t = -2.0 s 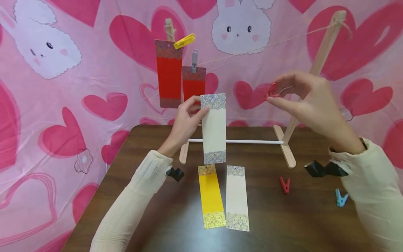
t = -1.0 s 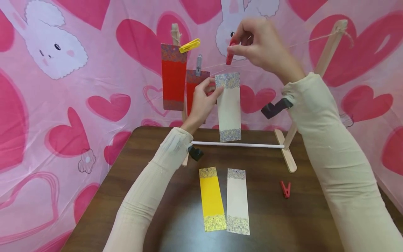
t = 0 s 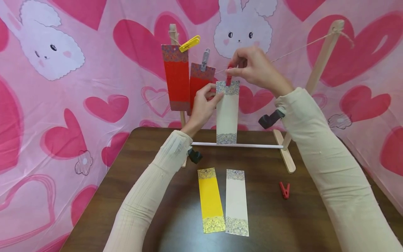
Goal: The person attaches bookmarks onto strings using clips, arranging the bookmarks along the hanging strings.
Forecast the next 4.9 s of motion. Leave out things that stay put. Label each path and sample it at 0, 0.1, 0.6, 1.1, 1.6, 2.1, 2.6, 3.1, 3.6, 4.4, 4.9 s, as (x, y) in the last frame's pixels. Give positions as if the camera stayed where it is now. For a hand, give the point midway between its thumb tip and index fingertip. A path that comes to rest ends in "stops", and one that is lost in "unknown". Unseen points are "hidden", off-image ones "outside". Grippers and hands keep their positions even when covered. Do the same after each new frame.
white bookmark with patterned ends: (227, 113) (227, 112) (227, 104) stops
left hand: (224, 90) (224, 90) (219, 101) (208, 118) (202, 131) (197, 141) (197, 151) (199, 162) (202, 167) (208, 173) (208, 177)
right hand: (229, 69) (229, 70) (230, 66) (249, 95) (259, 112) (267, 125) (273, 139) (284, 155) (294, 167) (290, 181) (286, 184)

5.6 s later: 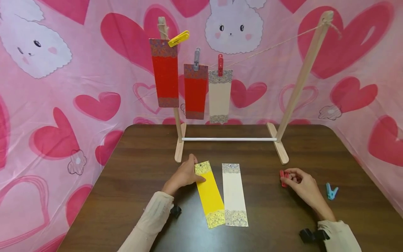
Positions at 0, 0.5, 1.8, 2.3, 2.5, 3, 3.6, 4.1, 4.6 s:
yellow bookmark with patterned ends: (210, 195) (206, 185) (211, 174) (214, 168) (215, 168) (220, 161) (227, 148) (236, 134) (249, 116)
red clip: (283, 178) (285, 177) (291, 177) (298, 171) (301, 169) (304, 157) (309, 140) (311, 117) (310, 89)
left hand: (201, 173) (200, 164) (209, 154) (213, 146) (214, 146) (220, 139) (227, 125) (236, 109) (248, 91)
right hand: (285, 176) (287, 175) (287, 174) (295, 166) (298, 166) (304, 158) (310, 137) (313, 116) (309, 83)

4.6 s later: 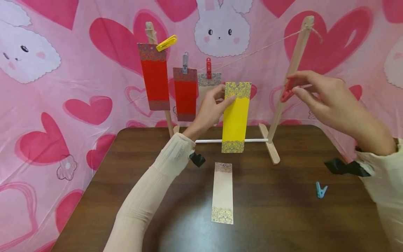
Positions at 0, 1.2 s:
red clip: (287, 92) (250, 53)
right hand: (291, 85) (250, 42)

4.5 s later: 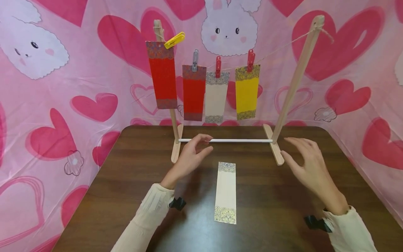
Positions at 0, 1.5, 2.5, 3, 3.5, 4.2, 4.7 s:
white bookmark with patterned ends: (225, 193) (225, 193) (231, 194) (230, 190) (229, 187) (227, 175) (225, 174)
left hand: (213, 144) (230, 161) (224, 169) (223, 167) (224, 160) (224, 152) (225, 149)
right hand: (286, 148) (330, 183) (330, 186) (331, 184) (328, 186) (330, 186) (332, 181)

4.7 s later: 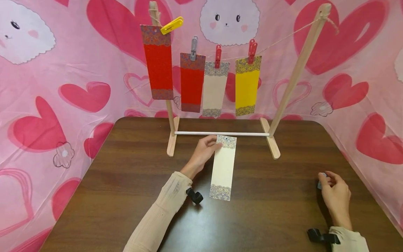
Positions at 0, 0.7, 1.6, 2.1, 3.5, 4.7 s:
white bookmark with patterned ends: (223, 168) (224, 165) (228, 151) (238, 140) (275, 113) (288, 74)
light blue clip: (322, 180) (319, 174) (332, 149) (342, 140) (346, 73) (333, 20)
left hand: (223, 143) (223, 140) (225, 132) (237, 120) (271, 88) (280, 47)
right hand: (327, 175) (329, 172) (343, 147) (353, 138) (360, 67) (348, 9)

